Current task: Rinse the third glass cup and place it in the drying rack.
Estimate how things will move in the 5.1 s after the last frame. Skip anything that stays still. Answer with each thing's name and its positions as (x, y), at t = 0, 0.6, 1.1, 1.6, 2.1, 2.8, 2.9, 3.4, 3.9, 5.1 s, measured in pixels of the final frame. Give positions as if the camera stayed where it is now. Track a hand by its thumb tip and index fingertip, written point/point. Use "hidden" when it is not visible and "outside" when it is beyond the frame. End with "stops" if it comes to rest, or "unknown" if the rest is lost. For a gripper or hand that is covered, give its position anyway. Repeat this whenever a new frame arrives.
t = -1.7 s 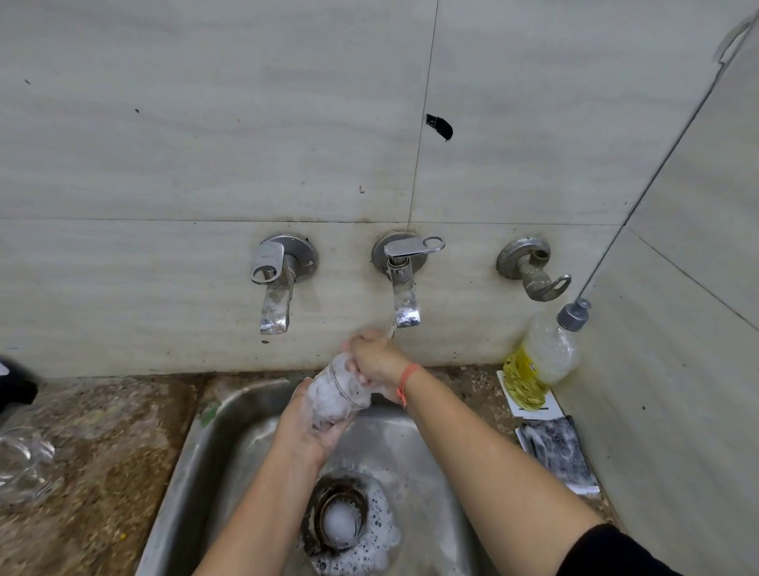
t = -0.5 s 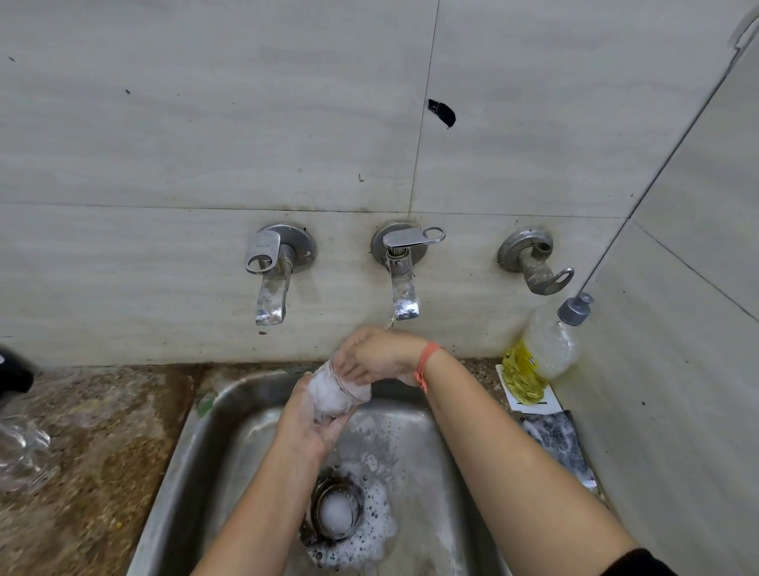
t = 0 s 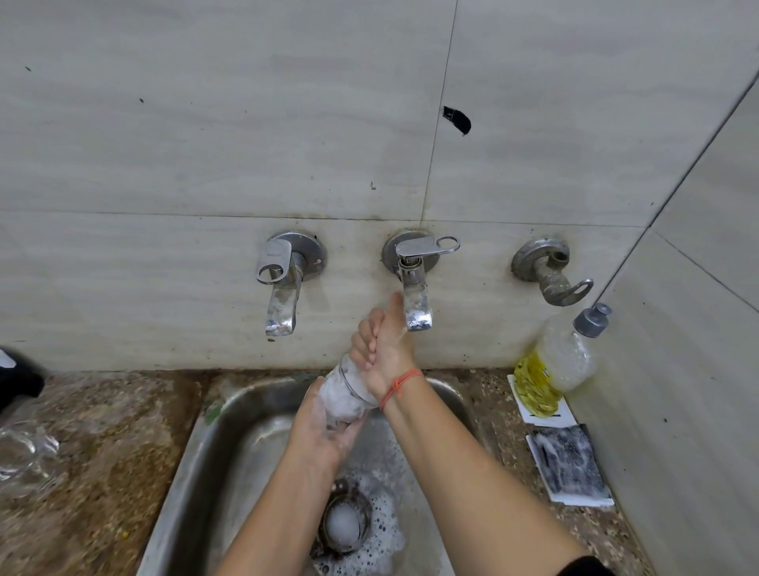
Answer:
clear glass cup with handle: (346, 390) (344, 395) (347, 402) (347, 395) (358, 384) (352, 399) (353, 395) (357, 385) (362, 387) (359, 382)
left hand: (346, 377)/(358, 372) (333, 389)/(346, 382) (362, 390)/(367, 394) (348, 375)/(371, 371) (360, 372)/(380, 372) (357, 368)/(372, 381) (356, 369)/(369, 372) (360, 366)/(379, 373) (364, 377)/(379, 378) (354, 376)/(372, 378)
right hand: (383, 304)/(374, 330) (341, 419)/(347, 423) (362, 428)/(359, 430) (372, 416)/(369, 415) (375, 408)/(377, 409) (377, 419)/(372, 420) (377, 411)/(374, 415) (361, 418)/(359, 421) (359, 418)/(364, 425) (348, 406)/(350, 416)

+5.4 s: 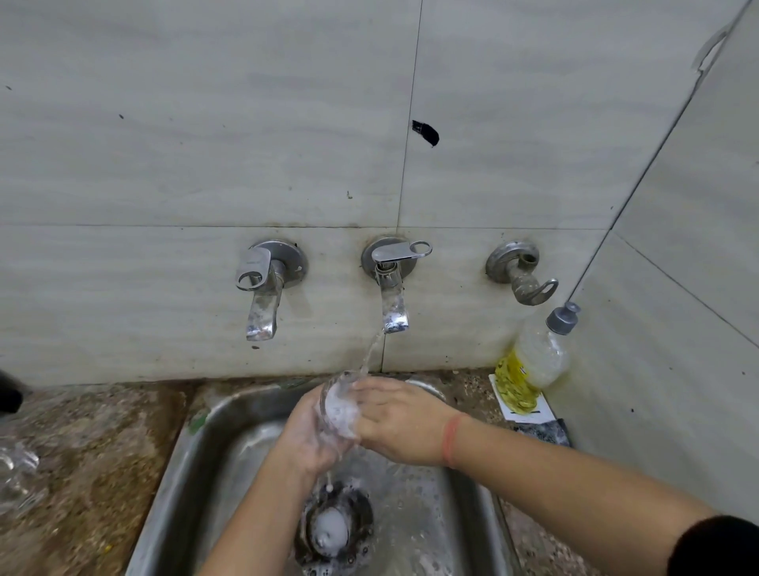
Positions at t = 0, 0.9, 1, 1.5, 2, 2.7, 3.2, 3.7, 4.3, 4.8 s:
clear glass cup with handle: (338, 407) (341, 415) (344, 395) (344, 395) (391, 398) (384, 396) (350, 390) (334, 372) (342, 375) (332, 384)
left hand: (350, 384)/(364, 385) (357, 386)/(367, 391) (350, 381)/(365, 380) (363, 379)/(375, 381) (379, 353)/(396, 363) (374, 342)/(366, 372) (338, 371)/(351, 358) (320, 357)/(336, 361) (329, 359)/(351, 366) (337, 371)/(350, 374)
right hand: (364, 432)/(360, 426) (362, 431)/(367, 424) (353, 423)/(361, 421) (357, 385)/(357, 400) (416, 391)/(426, 389) (402, 385)/(402, 384) (375, 380)/(368, 376) (338, 377)/(321, 382) (329, 401)/(329, 404) (330, 415)/(337, 411)

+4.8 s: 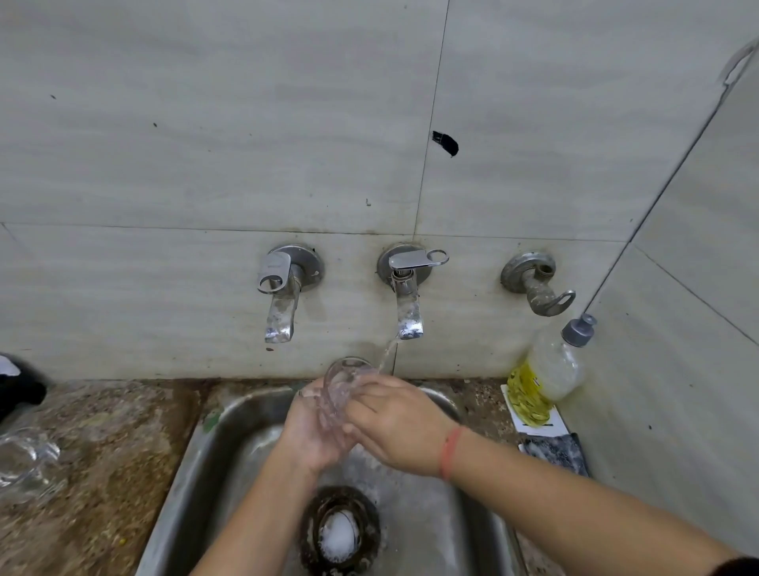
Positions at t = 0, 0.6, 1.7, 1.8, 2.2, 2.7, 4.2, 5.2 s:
clear glass cup with handle: (345, 388) (354, 378) (360, 399) (356, 412) (351, 413) (352, 407) (355, 390) (365, 387)
left hand: (351, 376)/(363, 379) (348, 367)/(367, 366) (350, 384)/(366, 388) (353, 385)/(369, 394) (365, 398)/(367, 399) (352, 383)/(372, 391) (353, 372)/(374, 376) (356, 378)/(375, 378)
right hand: (342, 419)/(350, 416) (365, 413)/(360, 413) (352, 436)/(352, 421) (365, 436)/(364, 415) (363, 444)/(357, 418) (369, 430)/(358, 415) (369, 410)/(373, 413) (351, 418)/(351, 414)

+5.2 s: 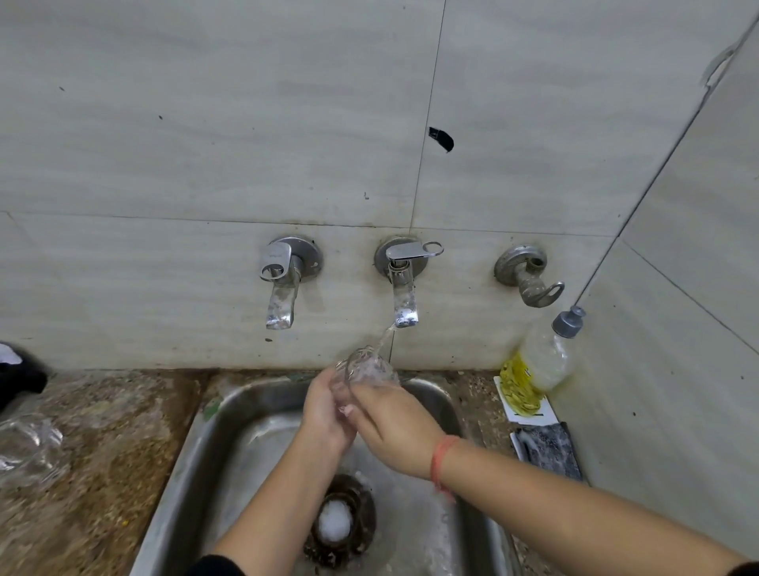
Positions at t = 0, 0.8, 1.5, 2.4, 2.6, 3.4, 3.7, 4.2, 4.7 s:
clear glass cup with handle: (362, 375) (385, 367) (417, 396) (362, 390) (344, 389) (322, 382) (332, 381) (341, 379) (350, 381)
left hand: (354, 367)/(372, 367) (370, 349)/(395, 345) (374, 336)/(384, 346) (355, 348)/(379, 366) (361, 363)/(356, 368) (322, 373)/(332, 362) (326, 368)/(338, 363) (325, 358)/(359, 377) (358, 373)/(371, 376)
right hand: (349, 404)/(348, 401) (412, 340)/(394, 357) (439, 391)/(436, 393) (382, 383)/(371, 382) (367, 375)/(352, 376) (380, 321)/(359, 335) (360, 343)/(346, 353) (361, 412)/(348, 399) (366, 397)/(364, 400)

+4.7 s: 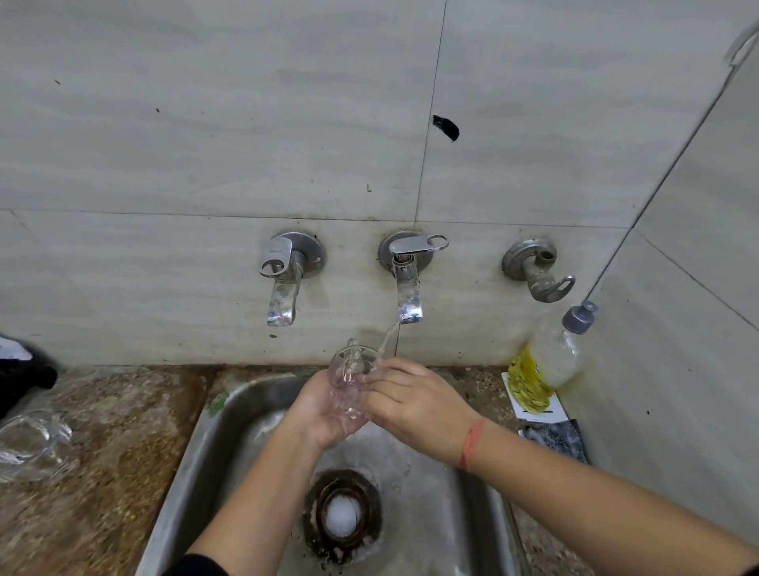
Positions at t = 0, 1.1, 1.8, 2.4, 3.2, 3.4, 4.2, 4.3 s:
clear glass cup with handle: (353, 378) (344, 374) (399, 368) (362, 369) (367, 374) (351, 377) (309, 421) (312, 441)
chrome tap lever with ring end: (417, 243) (417, 243) (417, 243) (417, 243) (416, 248) (402, 257) (401, 264) (401, 264)
left hand: (363, 369)/(376, 373) (343, 351)/(361, 352) (408, 377)/(400, 348) (342, 357)/(371, 373) (376, 372)/(362, 341) (362, 377)/(350, 344) (323, 472)/(328, 398) (321, 500)/(326, 410)
right hand: (370, 395)/(368, 397) (350, 351)/(354, 361) (425, 372)/(412, 371) (409, 341)/(397, 355) (433, 245)/(436, 256) (411, 265)/(416, 279) (364, 358)/(367, 367) (342, 383)/(350, 372)

